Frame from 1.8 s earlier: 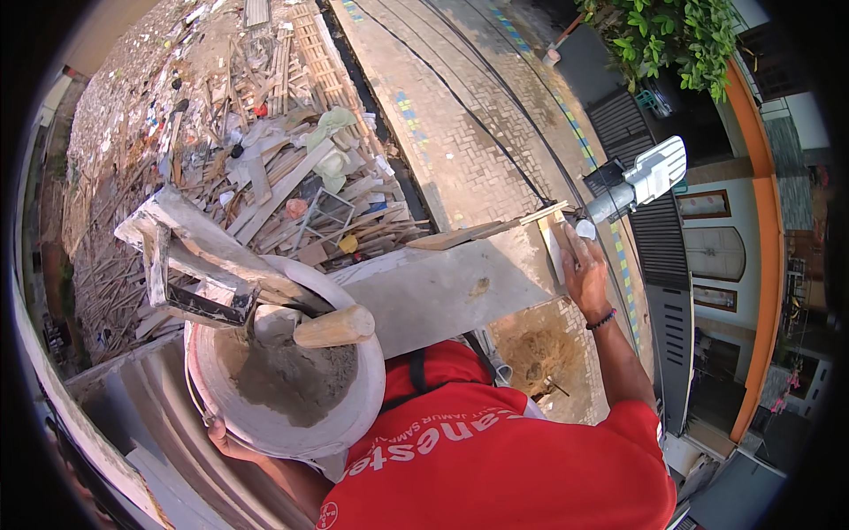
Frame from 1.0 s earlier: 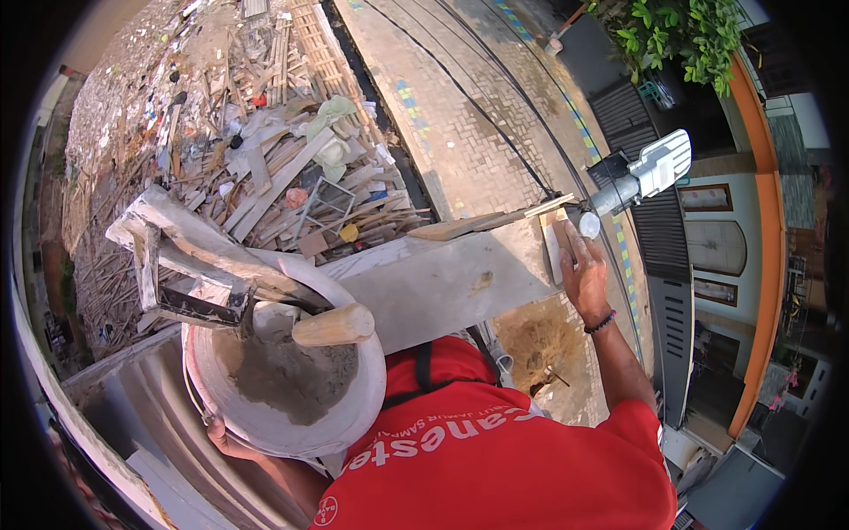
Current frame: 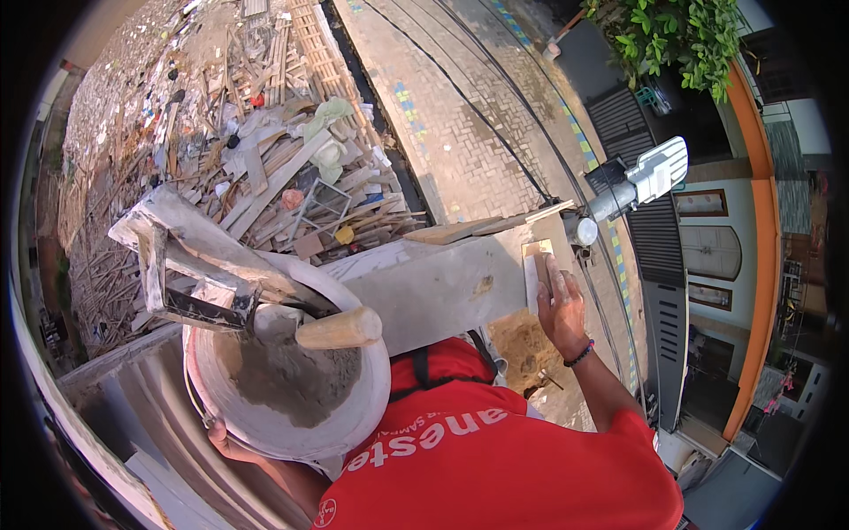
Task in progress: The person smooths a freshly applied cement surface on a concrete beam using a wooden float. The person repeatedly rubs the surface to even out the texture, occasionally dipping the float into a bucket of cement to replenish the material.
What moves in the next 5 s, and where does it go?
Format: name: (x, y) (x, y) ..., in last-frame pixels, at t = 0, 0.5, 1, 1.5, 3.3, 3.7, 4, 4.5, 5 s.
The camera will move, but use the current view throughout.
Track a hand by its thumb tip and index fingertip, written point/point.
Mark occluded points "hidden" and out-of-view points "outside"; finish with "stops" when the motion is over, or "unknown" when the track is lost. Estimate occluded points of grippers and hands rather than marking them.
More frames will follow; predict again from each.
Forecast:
white cement bucket with trowels: (287, 359) (286, 357) (301, 349) (303, 343) (286, 359) (300, 343) (276, 351) (266, 352) (268, 357)
small wooden float: (540, 276) (542, 271) (547, 286) (564, 295) (324, 412) (629, 267) (576, 297) (532, 281) (524, 286)
left hand: (216, 425)/(213, 389) (216, 422)/(212, 387) (230, 418)/(216, 377) (234, 410)/(224, 375) (233, 407)/(223, 365) (220, 411)/(219, 376) (205, 413)/(207, 386) (199, 412)/(205, 389) (203, 418)/(206, 388)
right hand: (547, 290)/(553, 257) (549, 285)/(551, 253) (558, 294)/(555, 266) (568, 292)/(567, 265) (309, 399)/(299, 384) (643, 280)/(627, 241) (579, 300)/(583, 277) (539, 296)/(542, 269) (539, 293)/(541, 264)

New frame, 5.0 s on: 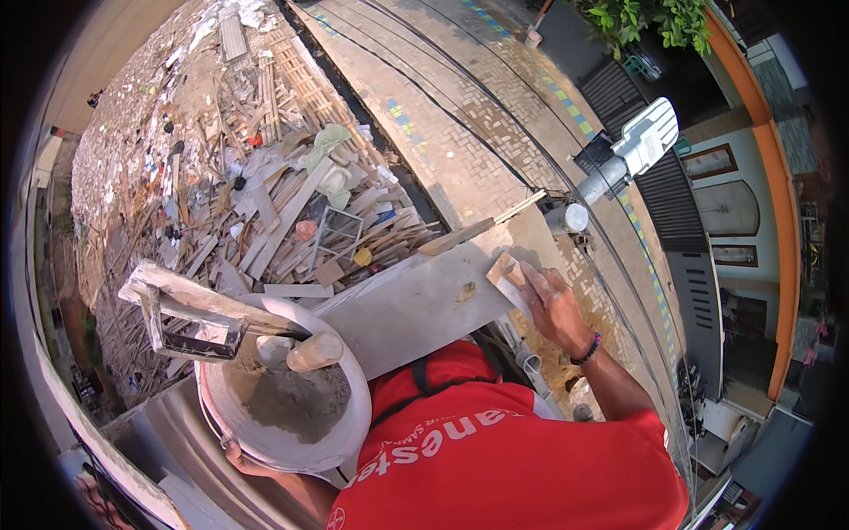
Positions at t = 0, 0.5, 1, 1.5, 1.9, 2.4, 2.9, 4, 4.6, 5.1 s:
small wooden float: (515, 285) (523, 270) (531, 247) (510, 259) (539, 240) (539, 239) (534, 285) (512, 306) (522, 294) (536, 268)
left hand: (229, 444)/(230, 417) (230, 445)/(231, 419) (229, 443)/(228, 418) (224, 443)/(226, 416) (228, 443)/(227, 418) (229, 443)/(228, 418) (222, 443)/(225, 419) (225, 441)/(228, 418) (239, 440)/(236, 400) (235, 444)/(230, 407)
right hand: (532, 290)/(528, 260) (534, 279)/(532, 247) (536, 265)/(536, 232) (521, 275)/(518, 243) (548, 252)/(549, 221) (549, 250)/(551, 219) (543, 298)/(544, 267) (524, 318)/(522, 288) (536, 297)/(539, 268) (537, 284)/(540, 255)

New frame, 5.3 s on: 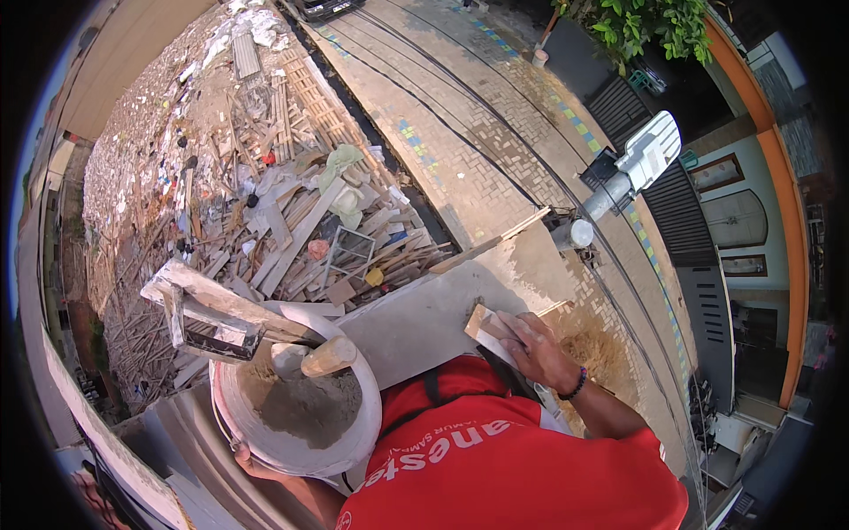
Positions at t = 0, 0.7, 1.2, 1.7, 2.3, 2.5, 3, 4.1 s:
small wooden float: (496, 337) (547, 278) (543, 269) (535, 266) (514, 283) (551, 253) (550, 250) (524, 267)
right hand: (514, 336)/(512, 307) (555, 289)/(561, 261) (548, 281)/(553, 254) (544, 278)/(546, 250) (534, 285)/(533, 255) (557, 260)/(560, 233) (561, 259)/(565, 230) (534, 278)/(533, 248)

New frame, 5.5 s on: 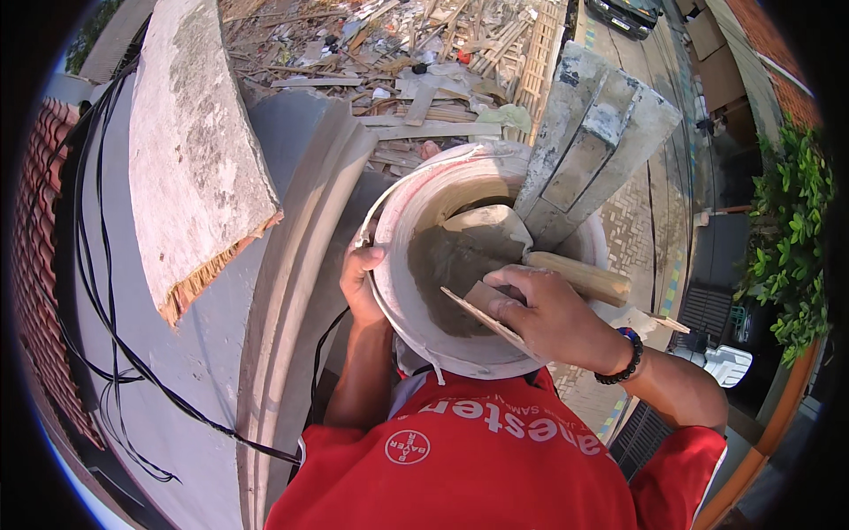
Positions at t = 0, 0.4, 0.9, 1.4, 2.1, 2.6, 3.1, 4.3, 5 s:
white cement bucket with trowels: (487, 261) (486, 260) (488, 262) (481, 260) (416, 244) (416, 246) (413, 243) (409, 245) (419, 247)
small wooden float: (488, 318) (478, 313) (476, 318) (673, 397) (645, 353) (633, 344) stops
left hand: (372, 254)/(393, 215) (375, 255)/(396, 214) (376, 254)/(396, 209) (360, 251)/(377, 216) (311, 232)/(332, 208) (314, 233)/(337, 206) (311, 233)/(334, 205) (309, 233)/(330, 206) (318, 246)/(345, 208)
right hand: (496, 303)/(491, 284) (485, 295)/(483, 282) (479, 305)/(472, 298) (703, 378)/(676, 333) (643, 364)/(662, 351) (632, 357)/(650, 341) stops

